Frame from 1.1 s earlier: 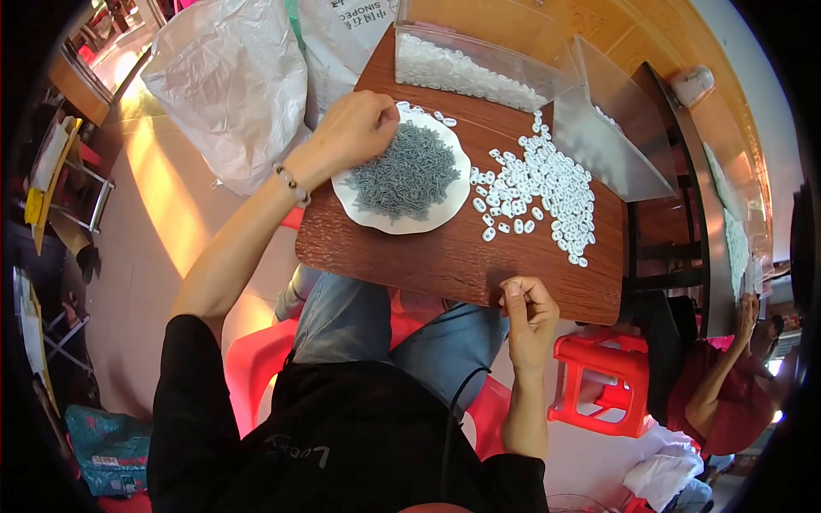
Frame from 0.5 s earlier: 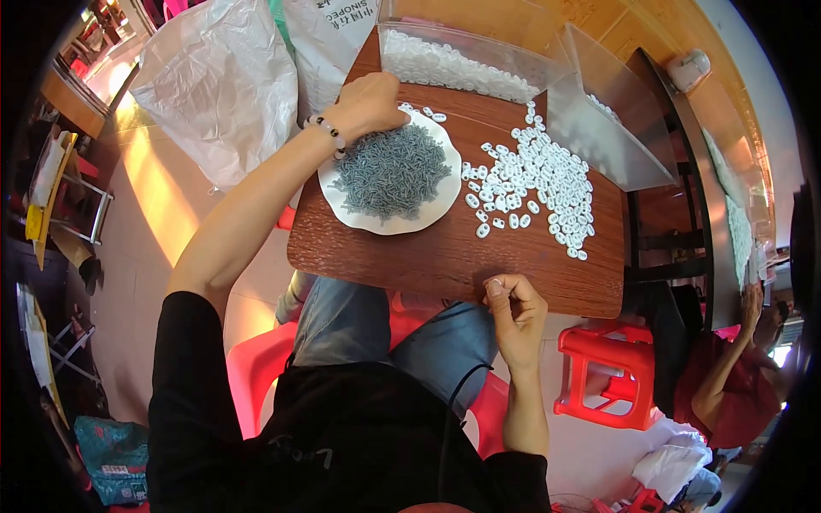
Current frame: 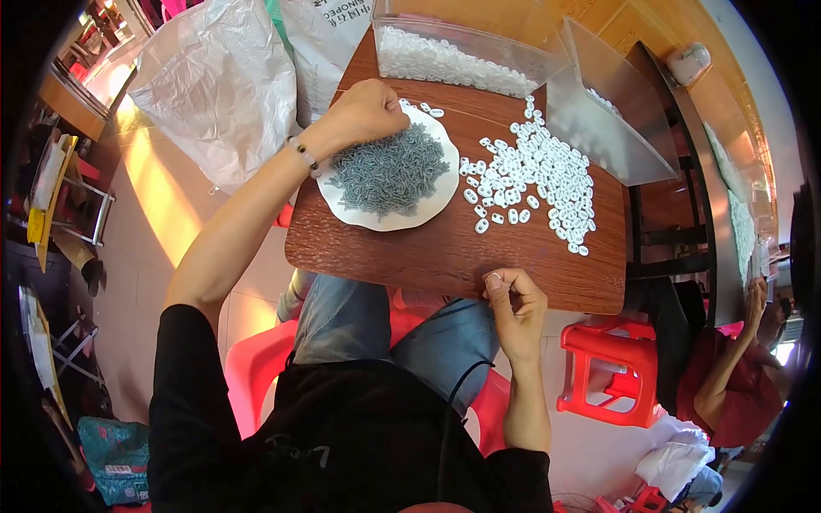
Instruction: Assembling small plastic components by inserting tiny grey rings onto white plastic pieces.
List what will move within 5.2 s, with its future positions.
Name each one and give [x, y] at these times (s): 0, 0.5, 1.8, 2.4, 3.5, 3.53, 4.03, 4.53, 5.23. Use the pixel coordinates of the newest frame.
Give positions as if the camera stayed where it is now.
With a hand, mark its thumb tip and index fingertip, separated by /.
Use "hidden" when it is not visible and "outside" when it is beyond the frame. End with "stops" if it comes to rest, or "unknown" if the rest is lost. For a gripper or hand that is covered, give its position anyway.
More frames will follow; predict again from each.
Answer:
white plastic piece with ring holes: hidden hidden hidden [470, 287] [455, 295] [455, 295] [451, 297] [450, 294] [475, 290]
left hand: [399, 122]/[387, 125] [392, 129]/[395, 136] [452, 297]/[451, 293] [442, 285]/[443, 286] [441, 291]/[442, 295] [441, 291]/[442, 295] [441, 294]/[440, 297] [441, 289]/[440, 292] [448, 281]/[449, 282]
right hand: [494, 278]/[489, 282] [489, 242]/[481, 237] [460, 296]/[464, 303] [469, 291]/[465, 277] [460, 300]/[462, 306] [460, 300]/[462, 306] [454, 302]/[456, 306] [454, 299]/[454, 303] [477, 295]/[476, 299]

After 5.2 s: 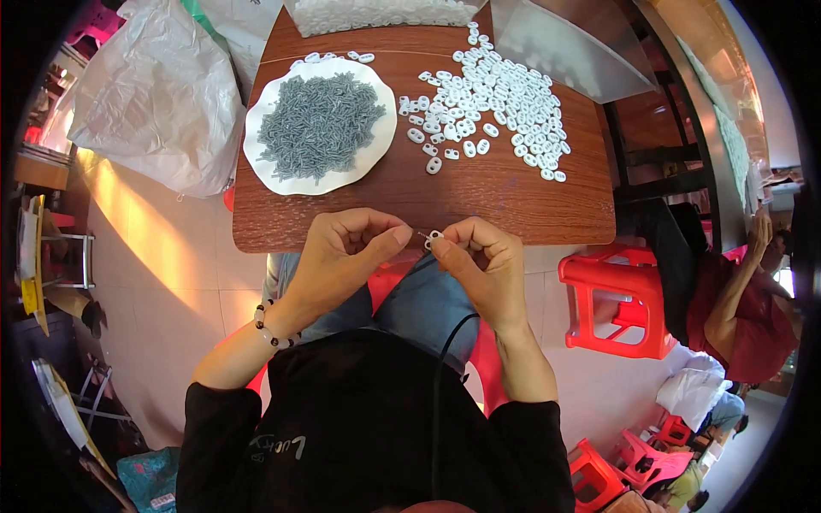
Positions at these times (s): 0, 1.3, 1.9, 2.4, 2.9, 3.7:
small grey pin: [421, 233] [432, 230] [497, 197] [498, 197] [494, 197] [476, 203]
white plastic piece with ring holes: [434, 239] [440, 236] [504, 206] [505, 205] [500, 205] [482, 212]
white oval plastic piece: [470, 149] [470, 149] [470, 149] [470, 149] [471, 143] [461, 220]
left hand: [400, 234]/[403, 234] [381, 210]/[400, 208] [449, 141]/[445, 133] [468, 157]/[469, 139] [470, 134]/[464, 138] [456, 205]/[460, 208]
right hand: [436, 243]/[437, 248] [444, 240]/[446, 246] [509, 212]/[506, 220] [510, 211]/[507, 219] [505, 210]/[502, 219] [496, 211]/[484, 223]

